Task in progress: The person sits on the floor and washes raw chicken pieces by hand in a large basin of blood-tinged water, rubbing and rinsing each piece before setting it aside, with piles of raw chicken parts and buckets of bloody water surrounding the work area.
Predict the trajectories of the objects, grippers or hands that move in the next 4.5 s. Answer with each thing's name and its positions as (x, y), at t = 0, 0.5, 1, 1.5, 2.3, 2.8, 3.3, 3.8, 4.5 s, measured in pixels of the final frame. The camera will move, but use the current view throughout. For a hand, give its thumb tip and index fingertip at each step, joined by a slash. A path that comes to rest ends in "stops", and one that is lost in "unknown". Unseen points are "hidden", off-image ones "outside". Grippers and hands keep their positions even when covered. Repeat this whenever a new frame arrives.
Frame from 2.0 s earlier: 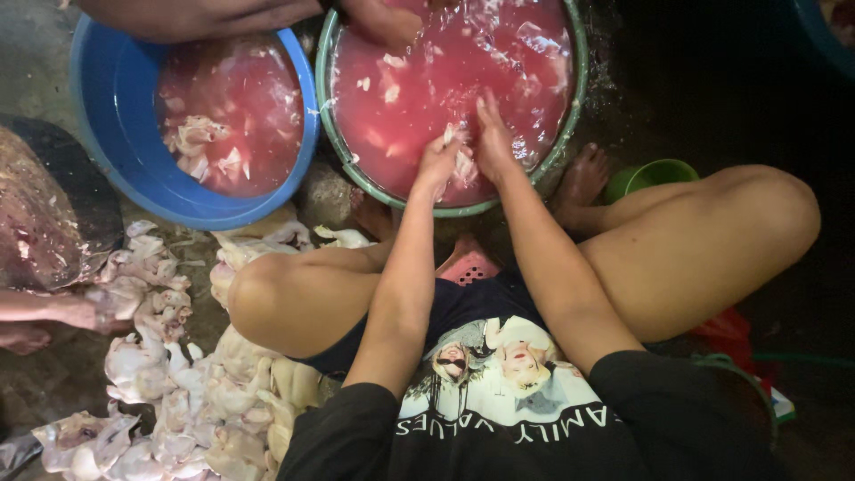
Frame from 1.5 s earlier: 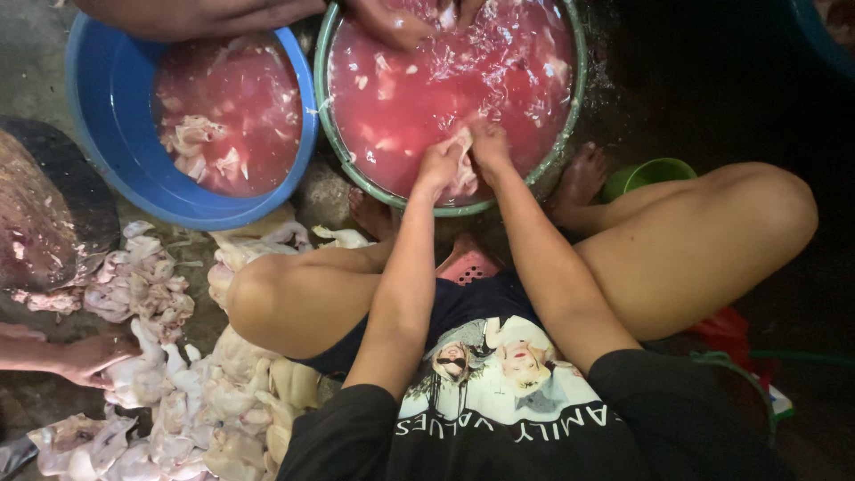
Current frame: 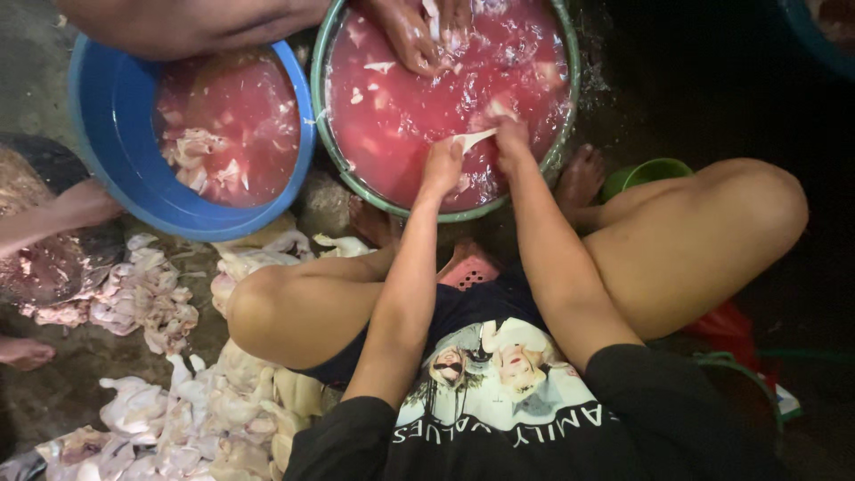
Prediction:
raw chicken piece: (473, 139) (452, 126) (443, 135) (449, 130) (392, 121) (445, 132) hidden hidden hidden
left hand: (458, 142)/(463, 146) (436, 132)/(446, 136) (441, 138)/(446, 135) (431, 132)/(434, 140) (394, 100)/(400, 97) (408, 129)/(401, 126) (433, 154)/(427, 142) (457, 125)/(463, 108) (474, 127)/(481, 122)
right hand: (481, 107)/(469, 105) (491, 102)/(477, 106) (440, 117)/(430, 125) (476, 94)/(468, 103) (462, 92)/(461, 86) (448, 121)/(442, 121) unknown

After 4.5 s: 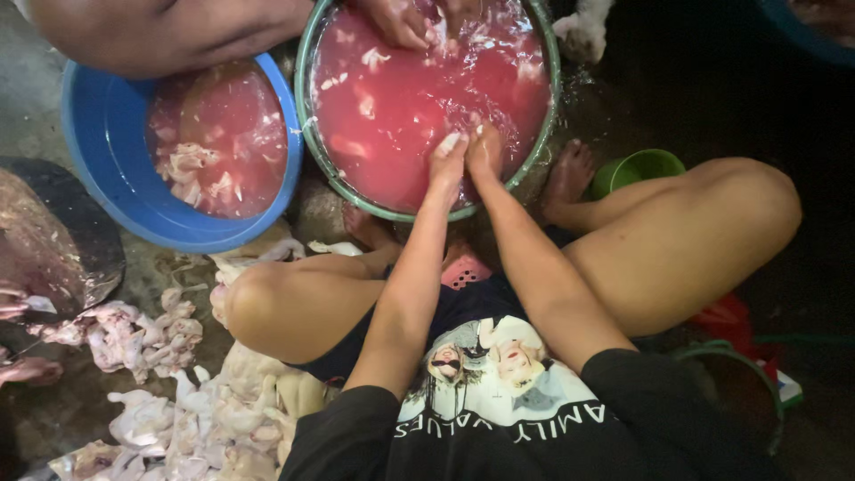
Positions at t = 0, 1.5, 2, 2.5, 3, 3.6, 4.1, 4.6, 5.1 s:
raw chicken piece: (452, 143) outside hidden hidden hidden hidden hidden hidden hidden
raw chicken piece: hidden hidden hidden (456, 117) (467, 101) (461, 123) (526, 53) hidden hidden
raw chicken piece: hidden hidden hidden hidden hidden hidden hidden (439, 166) (435, 146)
left hand: (466, 129)/(473, 124) (442, 139)/(421, 132) (456, 162)/(453, 164) (458, 97)/(467, 106) (463, 99)/(476, 112) (463, 145)/(468, 144) (449, 160)/(426, 158) (428, 136)/(421, 126) (440, 142)/(432, 137)
right hand: (471, 109)/(472, 128) outside (443, 116)/(445, 106) (450, 81)/(456, 80) (455, 88)/(459, 98) (441, 118)/(450, 119) (585, 29)/(585, 24) (434, 109)/(435, 97) (438, 125)/(436, 113)

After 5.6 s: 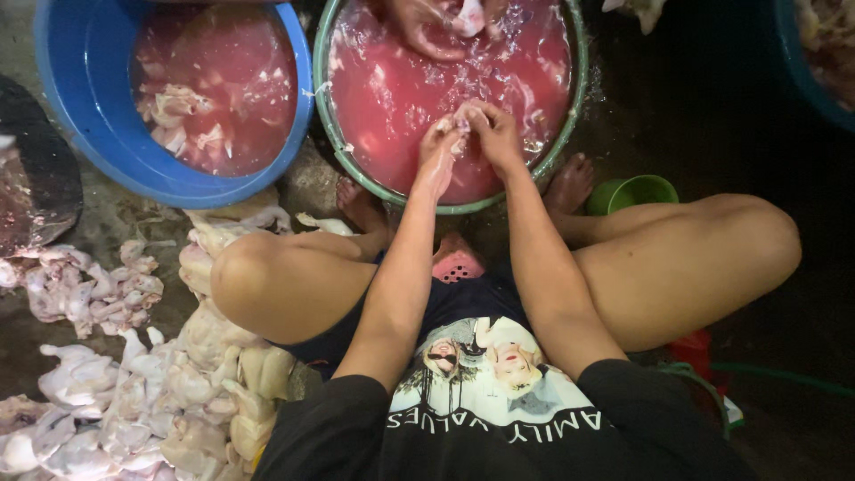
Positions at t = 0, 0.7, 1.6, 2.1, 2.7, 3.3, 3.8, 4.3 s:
raw chicken piece: (460, 130) (448, 132) (464, 118) (461, 84) (471, 116) (458, 129) (454, 140) (449, 146)
left hand: (461, 126)/(457, 110) (416, 118)/(434, 126) (421, 113)/(427, 128) (451, 73)/(459, 69) (474, 97)/(477, 104) (447, 122)/(448, 125) (431, 117)/(429, 129) (446, 121)/(453, 119)
right hand: (466, 107)/(465, 96) (455, 123)/(454, 107) (486, 86)/(477, 95) (478, 74)/(470, 76) (456, 102)/(445, 97) (449, 109)/(443, 119) (540, 87)/(513, 109) (446, 114)/(434, 106)

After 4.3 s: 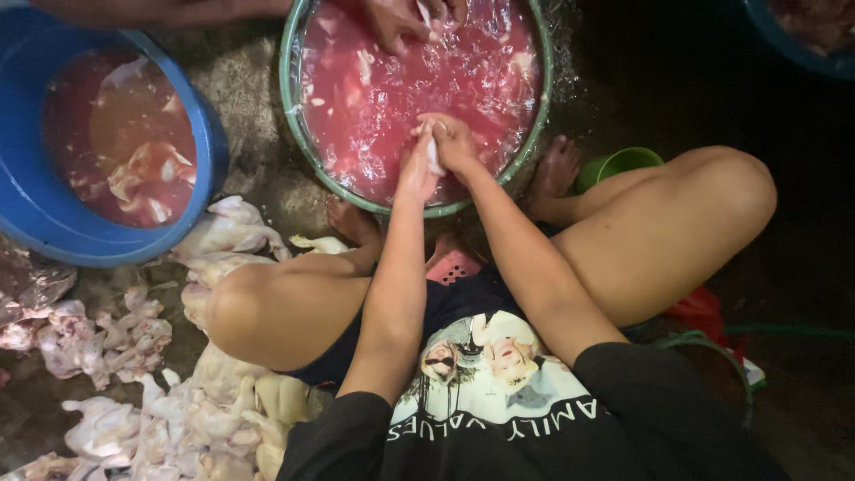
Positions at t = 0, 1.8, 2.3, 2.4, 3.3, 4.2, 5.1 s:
raw chicken piece: (433, 147) (460, 116) (515, 79) (546, 60) hidden hidden hidden
left hand: (425, 123)/(433, 119) (459, 113)/(461, 107) (435, 124)/(431, 141) (453, 137)/(439, 154) (447, 128)/(453, 121) (436, 130)/(444, 138) (429, 120)/(439, 133)
right hand: (424, 116)/(412, 110) (458, 88)/(445, 88) (542, 41)/(523, 50) (604, 20)/(582, 17) (465, 89)/(465, 80) (443, 108)/(443, 103) (452, 104)/(464, 90)

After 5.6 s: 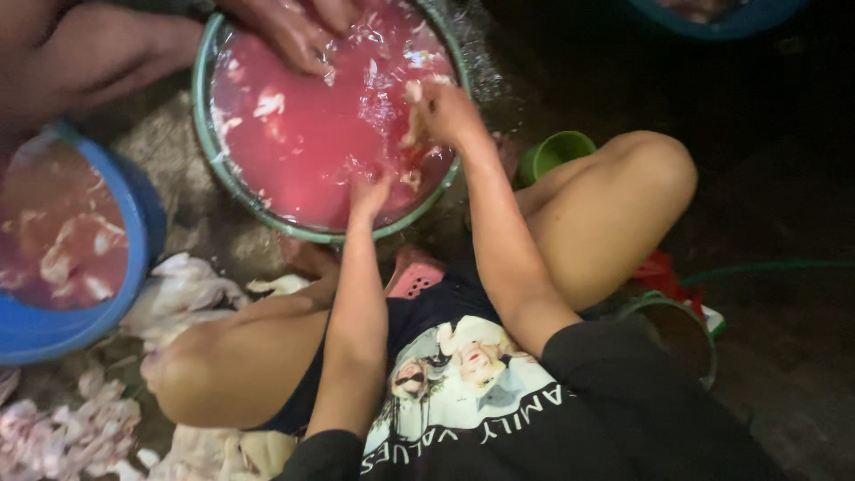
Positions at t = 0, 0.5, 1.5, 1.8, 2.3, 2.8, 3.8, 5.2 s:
raw chicken piece: hidden hidden (381, 155) (393, 135) hidden hidden hidden hidden
raw chicken piece: hidden hidden hidden hidden hidden (382, 139) (372, 153) (391, 156)
left hand: (390, 166)/(378, 164) (396, 164)/(398, 171) (378, 149)/(393, 164) (363, 150)/(358, 169) (399, 179)/(385, 176) (389, 156)/(385, 142) (387, 157)/(393, 161) (349, 145)/(351, 145)
right hand: (416, 92)/(417, 89) outside (371, 122)/(372, 136) (380, 100)/(396, 117) (583, 3)/outside (362, 123)/(363, 120) (369, 121)/(370, 123) (394, 99)/(389, 106)

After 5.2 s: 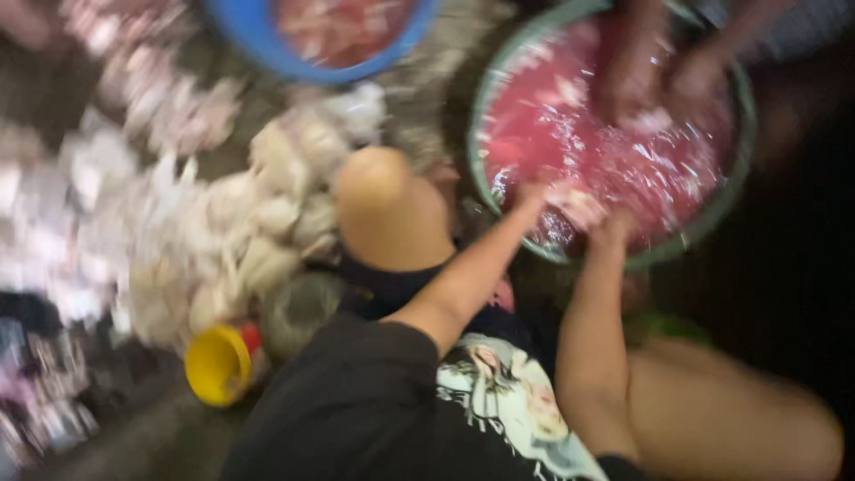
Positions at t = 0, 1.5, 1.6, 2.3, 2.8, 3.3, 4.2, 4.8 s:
raw chicken piece: (574, 204) (583, 189) (570, 208) (569, 205) (565, 204) (560, 206) (554, 219) (540, 192)
left hand: (563, 166)/(560, 166) (580, 191)/(584, 184) (577, 195)/(583, 184) (567, 194)/(570, 176) (571, 192)/(559, 166) (572, 197)/(561, 164) (573, 207)/(575, 204) (547, 163)/(545, 174)
right hand: (629, 177)/(617, 176) (600, 178)/(598, 186) (626, 181)/(618, 182) (620, 184)/(593, 176) (609, 179)/(588, 173) (613, 178)/(618, 188) (612, 188)/(603, 181) (569, 175)/(564, 181)

